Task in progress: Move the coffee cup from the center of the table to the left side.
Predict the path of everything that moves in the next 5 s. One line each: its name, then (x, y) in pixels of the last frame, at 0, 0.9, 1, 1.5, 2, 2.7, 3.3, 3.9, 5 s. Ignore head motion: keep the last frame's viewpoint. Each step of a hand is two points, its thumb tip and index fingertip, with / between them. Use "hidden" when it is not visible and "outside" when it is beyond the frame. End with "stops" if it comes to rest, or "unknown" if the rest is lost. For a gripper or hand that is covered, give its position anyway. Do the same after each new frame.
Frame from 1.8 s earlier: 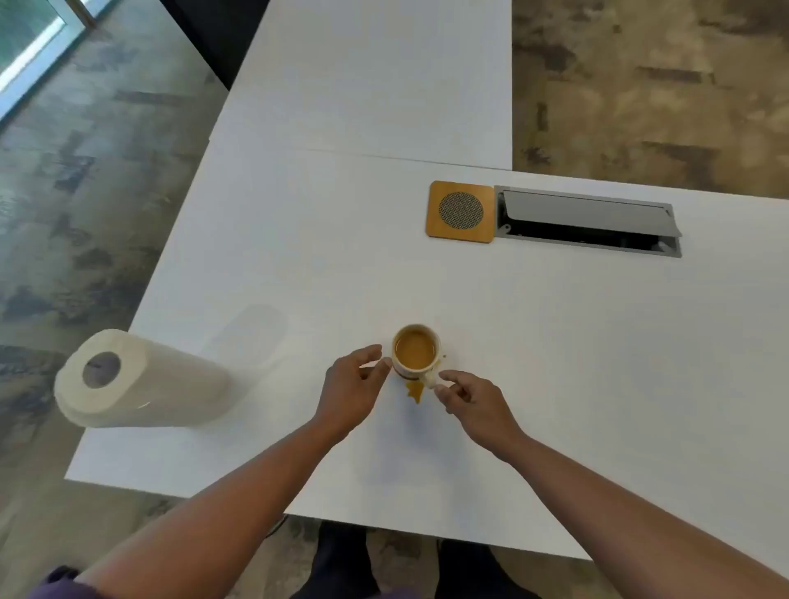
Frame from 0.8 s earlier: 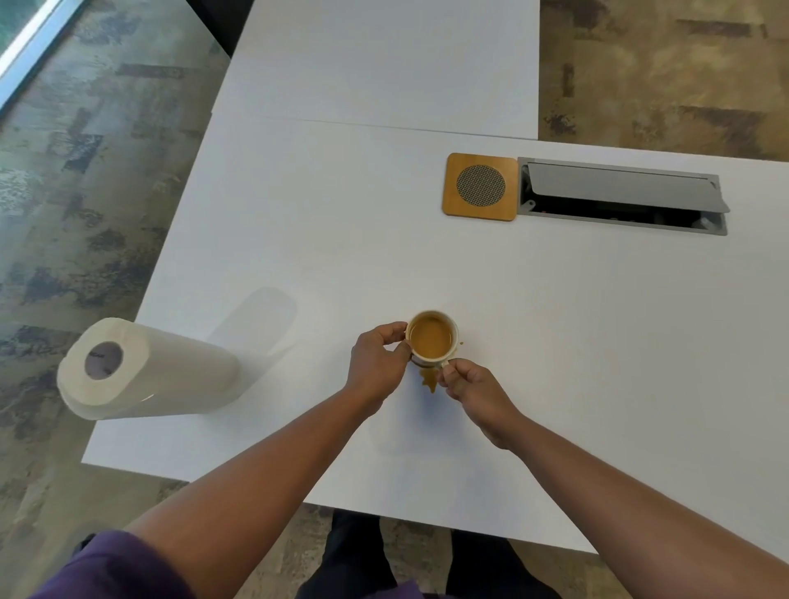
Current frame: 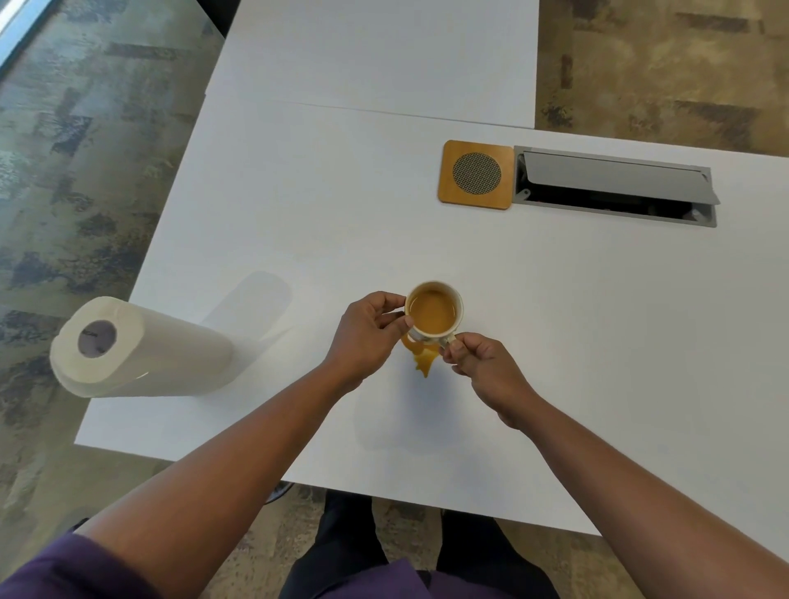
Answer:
white coffee mug: (433, 311) (432, 312) (431, 314) (416, 308) (406, 298) (364, 264) (295, 208) stops
left hand: (410, 320)/(407, 305) (408, 322)/(405, 306) (408, 322)/(405, 307) (435, 335)/(407, 283) (429, 318)/(395, 276) (377, 287)/(364, 234) (308, 232)/(300, 186) (301, 226)/(296, 185) (303, 227)/(295, 176)
right hand: (451, 343)/(439, 354) (450, 344)/(437, 353) (449, 345)/(436, 353) (431, 338)/(418, 347) (409, 337)/(397, 343) (366, 294)/(383, 260) (300, 231)/(311, 215) (297, 223)/(300, 220) (312, 232)/(324, 211)

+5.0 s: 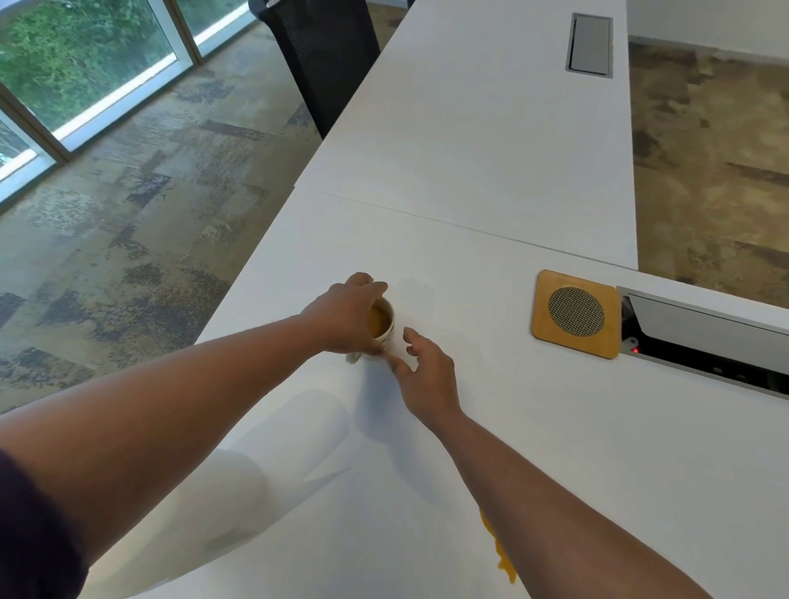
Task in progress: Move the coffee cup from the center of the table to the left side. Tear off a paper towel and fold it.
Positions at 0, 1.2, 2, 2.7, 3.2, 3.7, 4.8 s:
white coffee mug: (375, 327) (357, 342) stops
paper towel roll: (185, 521) (185, 521) (135, 542) (127, 565) outside (123, 589) (136, 575)
paper towel sheet: hidden hidden hidden (213, 586) (235, 570) (240, 555) (283, 519)
left hand: (384, 354)/(381, 291) (163, 537)/(186, 444) (169, 532)/(161, 439) (156, 498)/(164, 456) outside/(187, 519) outside/(151, 482) outside/(163, 486)
right hand: (391, 357)/(405, 331) outside/(202, 525) (187, 595)/(185, 578) (264, 556)/(267, 564) (289, 522)/(291, 532) (314, 489)/(315, 503) (361, 458)/(359, 452)

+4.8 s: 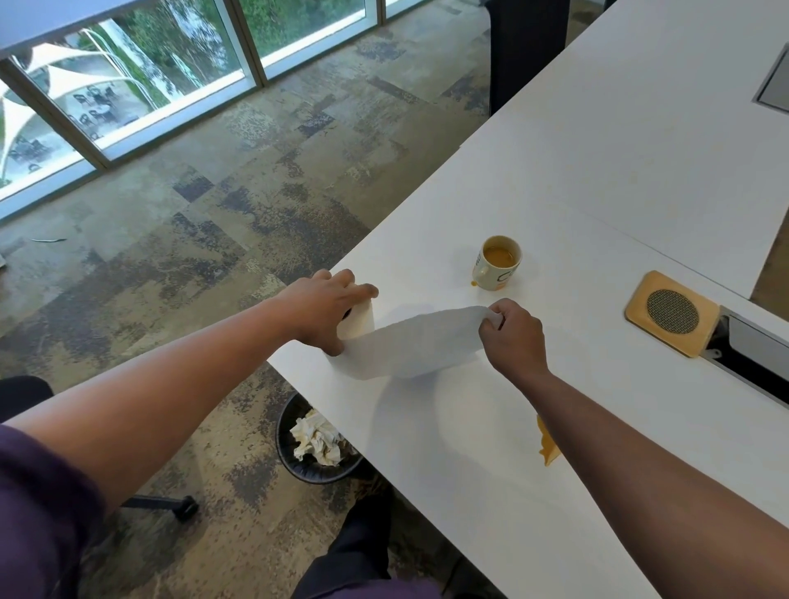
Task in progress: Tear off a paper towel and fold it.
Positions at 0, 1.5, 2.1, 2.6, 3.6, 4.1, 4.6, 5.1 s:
paper towel roll: (349, 331) (350, 333) (352, 326) (352, 359) (356, 369) (358, 372) (357, 357) (348, 353)
paper towel sheet: (425, 342) (420, 352) (416, 357) (424, 385) (432, 409) (440, 409) (438, 397) (441, 382)
left hand: (338, 350)/(372, 293) (365, 353)/(374, 293) (363, 349)/(373, 280) (359, 340)/(383, 282) (365, 345)/(393, 298) (364, 346)/(390, 302) (363, 331)/(389, 286) (355, 326)/(383, 284)
right hand: (487, 324)/(485, 321) (390, 345)/(398, 322) (391, 322)/(397, 333) (379, 318)/(402, 329) (387, 317)/(386, 334) (391, 318)/(388, 334) (395, 354)/(399, 337) (415, 360)/(422, 355)

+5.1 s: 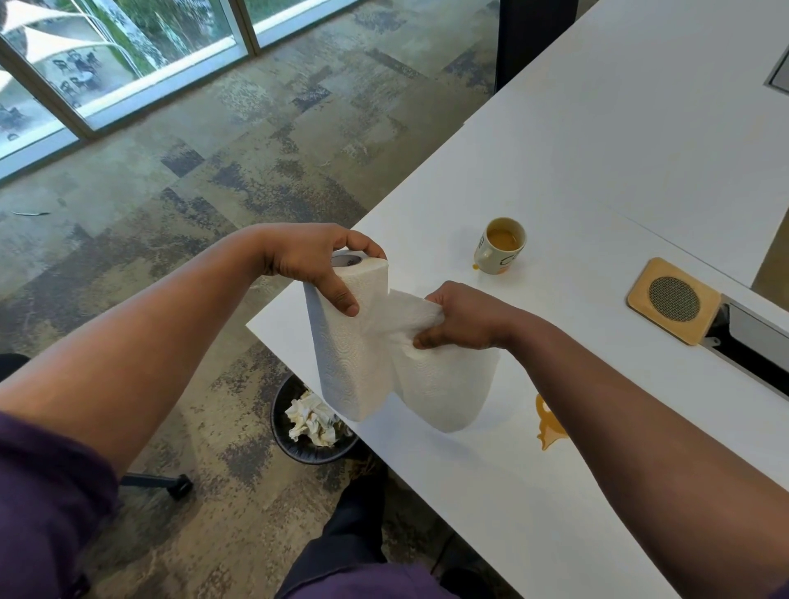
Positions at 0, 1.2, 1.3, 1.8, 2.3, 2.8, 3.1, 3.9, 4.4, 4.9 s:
paper towel roll: (350, 336) (336, 306) (335, 306) (338, 298) (340, 294) (354, 291) (356, 293) (357, 285) stops
paper towel sheet: (444, 367) (430, 362) (432, 363) (439, 364) (463, 369) (454, 342) (455, 341) (472, 319) (540, 327) (595, 348)
left hand: (357, 308)/(386, 265) (345, 286)/(369, 240) (343, 285)/(367, 237) (344, 276)/(366, 226) (348, 280)/(367, 224) (365, 299)/(369, 239) (369, 302)/(373, 244) (442, 264)/(416, 198) (499, 305)/(477, 277) (540, 330)/(545, 288)
right hand: (418, 343)/(426, 338) (450, 340)/(449, 333) (453, 342)/(453, 333) (466, 346)/(465, 335) (470, 344)/(472, 337) (468, 324)/(468, 314) (469, 321)/(469, 313) (492, 309)/(499, 300) (585, 330)/(588, 313) (656, 369)/(674, 345)

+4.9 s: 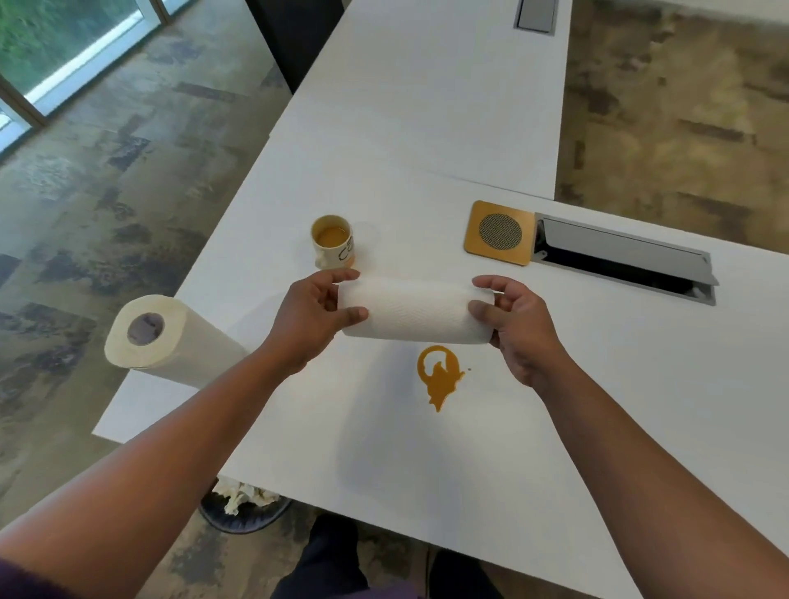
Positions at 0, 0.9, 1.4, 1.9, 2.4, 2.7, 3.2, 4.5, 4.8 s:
paper towel sheet: (415, 310) (416, 367) (410, 379) (408, 374) (407, 376) (410, 377) (410, 378) (422, 366) (418, 372)
left hand: (363, 314)/(354, 274) (450, 389)/(446, 317) (434, 353)/(431, 331) (419, 331)/(425, 318) (415, 328)/(425, 318) (416, 329)/(427, 319) (417, 332)/(424, 325) (404, 334)/(432, 291) (400, 343)/(433, 293)
right hand: (469, 307)/(473, 281) (445, 337)/(442, 303) (456, 353)/(462, 285) (452, 335)/(472, 320) (452, 326)/(468, 326) (457, 327)/(468, 327) (457, 328)/(471, 315) (479, 325)/(485, 332) (476, 328)/(481, 336)

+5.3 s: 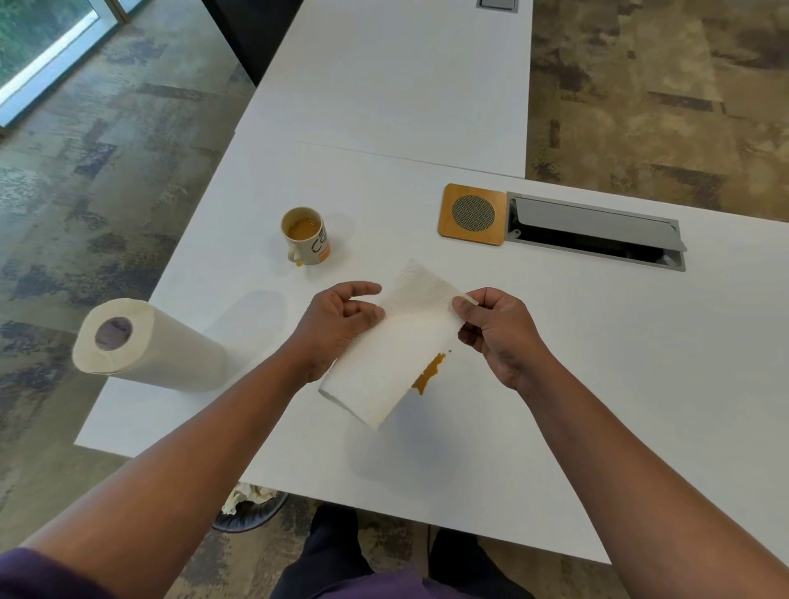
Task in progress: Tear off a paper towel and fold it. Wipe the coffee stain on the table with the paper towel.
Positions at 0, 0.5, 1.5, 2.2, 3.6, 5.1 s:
paper towel sheet: (393, 345) (411, 334) (434, 326) (420, 356) (449, 389) (403, 374)
left hand: (380, 315)/(381, 294) (374, 335)/(386, 326) (362, 346)/(376, 330) (371, 346)/(363, 315) (399, 418)/(401, 419) (409, 420)/(395, 382)
right hand: (453, 302)/(456, 307) (470, 298)/(473, 302) (497, 295)/(501, 298) (478, 371)/(477, 364) (423, 380)/(437, 392) (433, 374)/(422, 383)

